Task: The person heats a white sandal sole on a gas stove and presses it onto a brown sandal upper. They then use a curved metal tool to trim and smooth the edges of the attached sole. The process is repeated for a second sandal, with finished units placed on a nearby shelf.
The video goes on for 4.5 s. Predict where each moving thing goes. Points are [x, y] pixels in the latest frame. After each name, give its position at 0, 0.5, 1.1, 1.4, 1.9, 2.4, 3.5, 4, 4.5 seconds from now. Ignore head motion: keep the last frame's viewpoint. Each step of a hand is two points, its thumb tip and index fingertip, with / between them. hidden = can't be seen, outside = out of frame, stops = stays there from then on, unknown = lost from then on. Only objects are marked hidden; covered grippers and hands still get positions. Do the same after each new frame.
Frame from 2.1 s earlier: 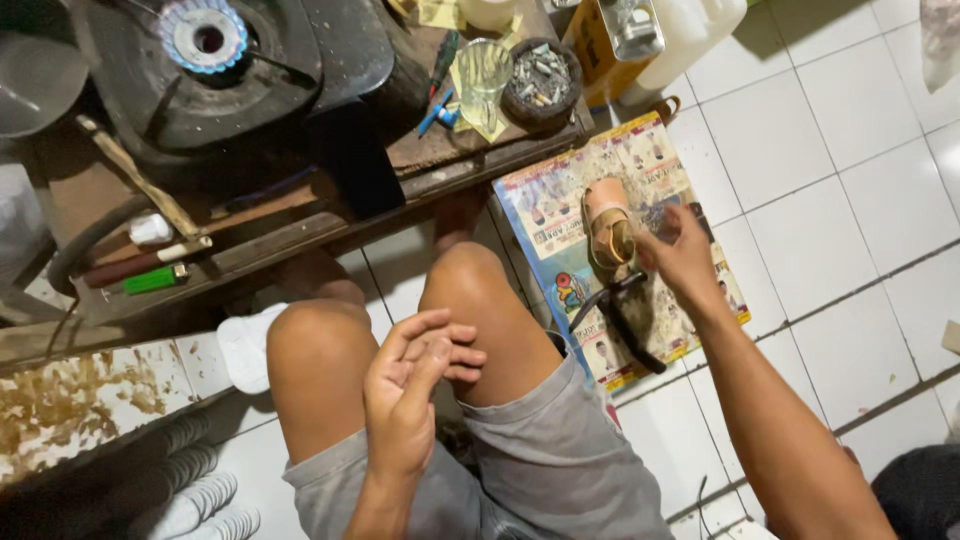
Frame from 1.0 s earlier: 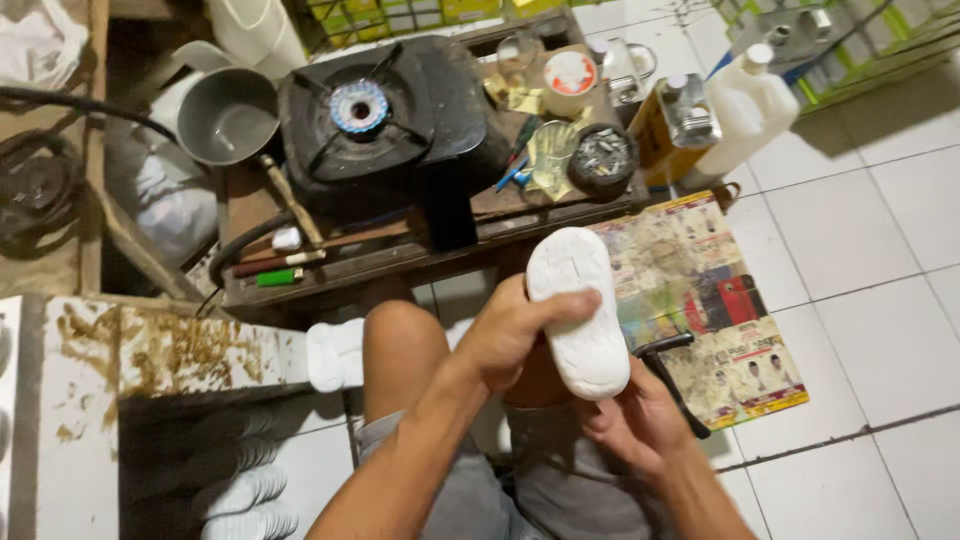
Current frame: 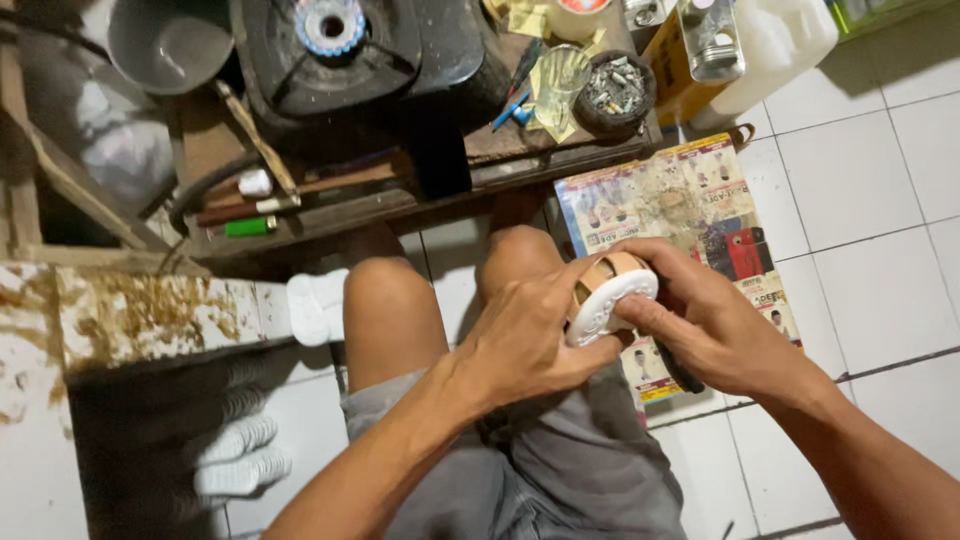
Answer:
tan sandal with white sole: [610, 297] [619, 327] [467, 376] [490, 362] [247, 531] outside outside outside hidden
tan sandal upper on a last: hidden hidden hidden hidden outside outside [395, 400] [479, 269] [537, 165]
left hand: [617, 339]/[608, 266] [622, 390]/[606, 285] [448, 408]/[419, 328] [479, 405]/[433, 335] outside outside outside outside [331, 306]/[286, 313]
right hand: [626, 298]/[609, 246] [623, 346]/[591, 259] [520, 369]/[482, 340] [533, 374]/[493, 336] [285, 472]/[246, 425] outside [343, 372]/[341, 365] [477, 195]/[447, 218] [593, 115]/[532, 119]

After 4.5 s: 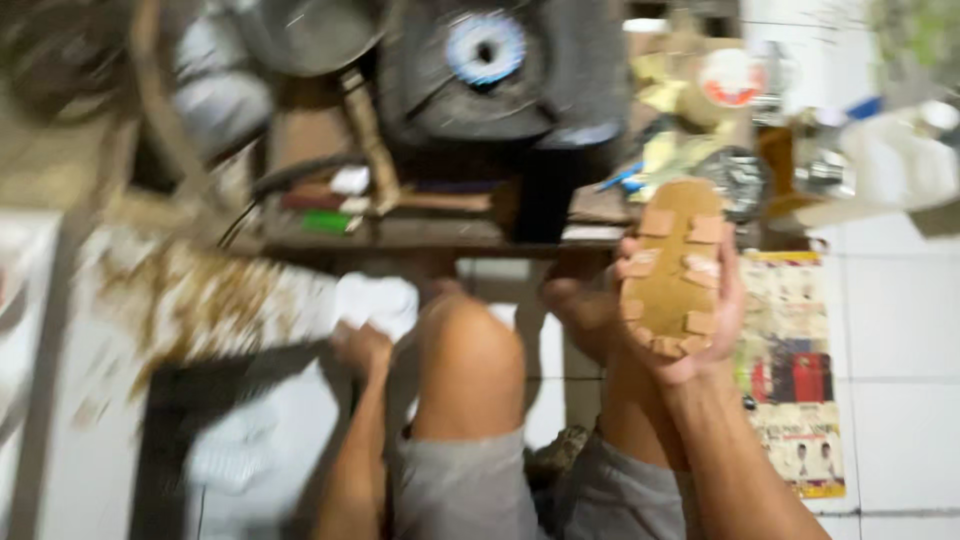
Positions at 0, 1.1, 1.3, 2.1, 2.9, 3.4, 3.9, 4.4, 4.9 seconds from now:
tan sandal upper on a last: [674, 273] [687, 268] [686, 268] [662, 272] [661, 243] outside [508, 43] outside [571, 93]
white sandal sole: [375, 307] [341, 208] [453, 11] outside [471, 25] [414, 120] [520, 247] [534, 212] [475, 212]
left hand: [372, 318]/[324, 313] [346, 227]/[349, 191] [452, 69]/[418, 1] [480, 10]/outside [479, 69]/outside [403, 93]/[396, 62] [506, 212]/[532, 196] [521, 182]/[534, 154] [434, 177]/[452, 143]
right hand: [732, 230]/[667, 216] [736, 228]/[667, 211] [736, 227]/[667, 208] [705, 229]/[637, 223] [705, 203]/[655, 197] outside [484, 33]/[518, 17] outside [589, 18]/[547, 31]

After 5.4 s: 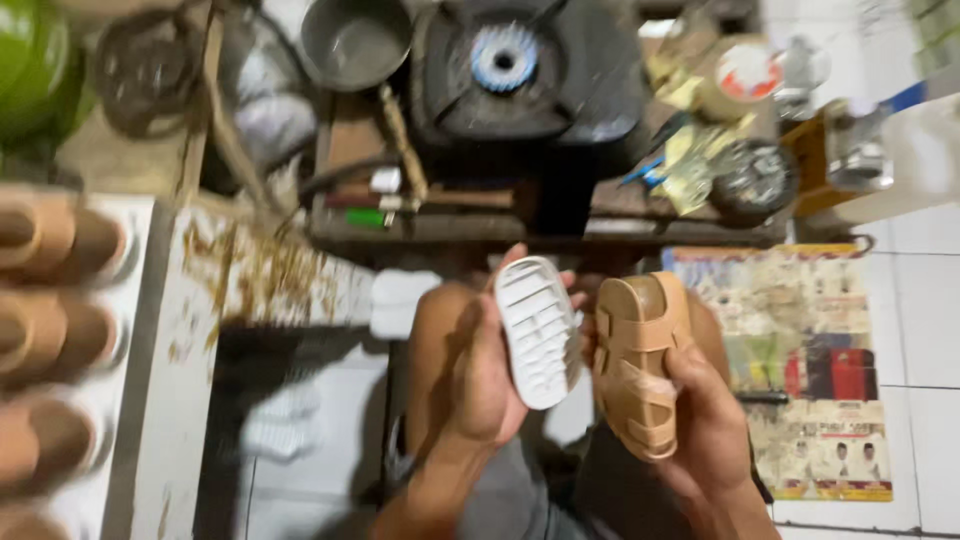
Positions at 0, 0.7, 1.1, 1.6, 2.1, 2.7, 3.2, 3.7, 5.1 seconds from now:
tan sandal upper on a last: [642, 360] [585, 398] [585, 411] [587, 486] [582, 497] [579, 507] [578, 510] [587, 505] outside
white sandal sole: [535, 330] [545, 349] [547, 357] [556, 419] [550, 430] [548, 442] [546, 446] [546, 447] [644, 513]
left hand: [476, 296]/[524, 249] [521, 375]/[549, 323] [521, 388]/[549, 335] [520, 453]/[558, 397] [511, 466]/[552, 405] [508, 483]/[545, 424] [506, 486]/[544, 427] [508, 486]/[550, 432] outside/[631, 498]
right hand: [677, 343]/[622, 303] [566, 438]/[618, 351] [565, 452]/[621, 368] [545, 516]/[625, 446] [615, 487]/[601, 413] [633, 471]/[567, 436] [612, 509]/[622, 423] outside/[615, 465] outside/[735, 472]

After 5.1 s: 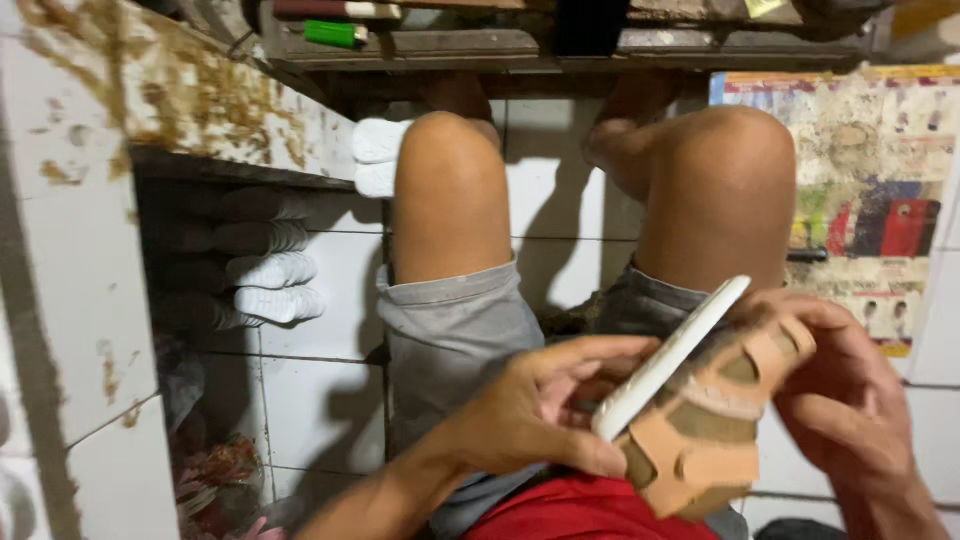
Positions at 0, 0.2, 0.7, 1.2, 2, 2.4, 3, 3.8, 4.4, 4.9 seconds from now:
tan sandal upper on a last: [713, 420] [665, 466] [644, 452] [639, 453] [582, 342] [588, 312] [601, 183] [655, 133] [629, 292] [622, 361]
white sandal sole: [670, 360] [642, 400] [636, 373] [633, 384] [633, 318] [643, 290] [655, 208] [641, 167] [673, 259] [661, 305]
left hand: [618, 467]/[657, 345] [610, 428]/[664, 383] [592, 389]/[626, 382] [584, 395]/[629, 396] [575, 315]/[572, 246] [599, 293]/[580, 218] [661, 293]/[628, 139] [684, 176]/[676, 104] [643, 333]/[544, 182] [586, 312]/[623, 267]
right hand: [772, 415]/[784, 317] [695, 466]/[702, 390] [663, 445]/[687, 378] [652, 449]/[683, 385] [678, 401]/[696, 312] [654, 375]/[678, 279] [612, 336]/[654, 246] [691, 193]/[725, 140] [630, 366]/[626, 294] [685, 349]/[694, 279]

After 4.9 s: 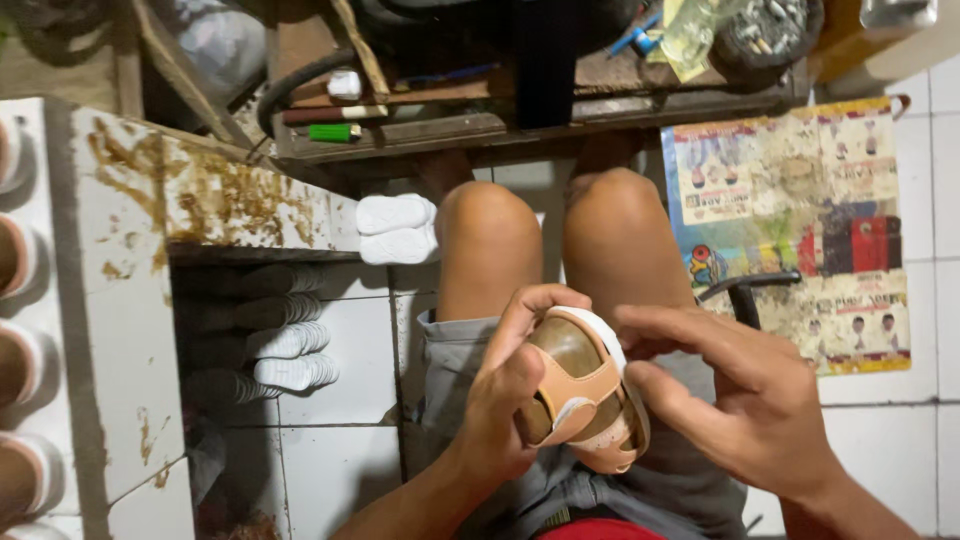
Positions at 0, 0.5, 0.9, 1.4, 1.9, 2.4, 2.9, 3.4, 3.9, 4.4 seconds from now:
tan sandal upper on a last: [578, 390] [580, 411] [584, 418] [589, 415] [582, 415] [583, 413] [584, 408] [580, 399] [677, 399] [618, 373]
white sandal sole: [605, 337] [605, 366] [604, 378] [614, 386] [615, 378] [608, 379] [610, 375] [606, 356] [618, 382] [657, 346]
left hand: [536, 348]/[576, 308] [576, 407]/[590, 354] [594, 431]/[597, 376] [613, 436]/[611, 378] [588, 413]/[591, 353] [609, 434]/[601, 372] [610, 428]/[603, 366] [582, 394]/[582, 331] [588, 333]/[619, 319] [643, 387]/[601, 279]
right hand: [639, 375]/[636, 312] [635, 399]/[621, 352] [641, 399]/[631, 369] [644, 401]/[639, 376] [657, 396]/[638, 362] [645, 405]/[641, 373] [650, 398]/[639, 369] [654, 410]/[638, 363] [713, 448]/[682, 316] [713, 349]/[712, 307]

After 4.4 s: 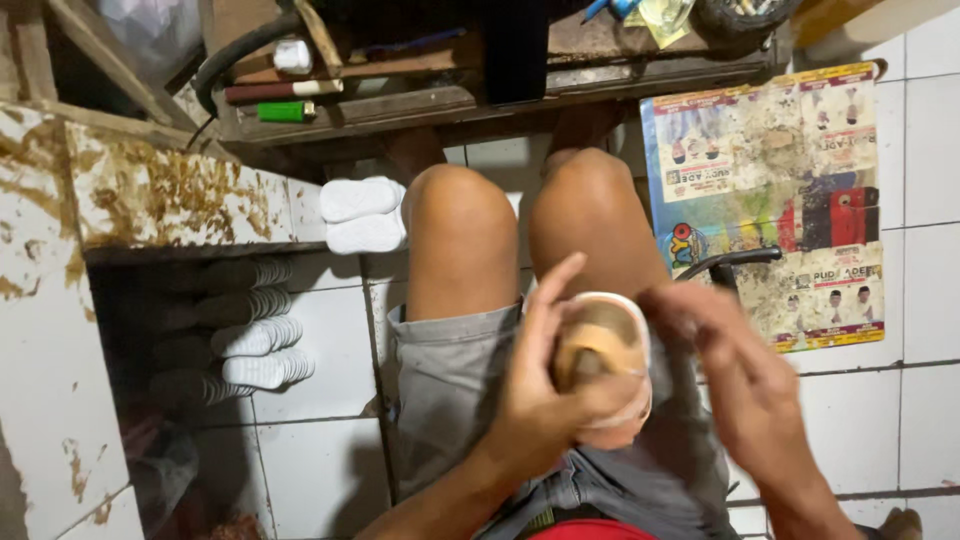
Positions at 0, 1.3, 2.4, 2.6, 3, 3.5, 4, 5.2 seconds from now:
tan sandal upper on a last: [600, 368] [556, 330] [567, 330] [564, 324] [602, 379] [584, 365] [605, 372] [572, 353]
white sandal sole: [641, 337] [600, 322] [604, 309] [606, 304] [637, 319] [610, 334] [628, 347] [617, 329]
black curved cobbler's hammer: [723, 270] [704, 273] [754, 384] [762, 396] [832, 379] [753, 300] [721, 227] [737, 357]
left hand: [627, 382]/[580, 266] [548, 308]/[575, 269] [516, 268]/[544, 239] [502, 260]/[529, 238] [471, 295]/[542, 305] [617, 401]/[591, 347] [633, 420]/[609, 353] [578, 315]/[587, 304]
right hand: [697, 334]/[695, 289] [666, 343]/[633, 325] [703, 412]/[651, 377] [709, 411]/[670, 373] [785, 384]/[719, 343] [727, 334]/[662, 335] [696, 332]/[645, 331] [691, 416]/[657, 384]

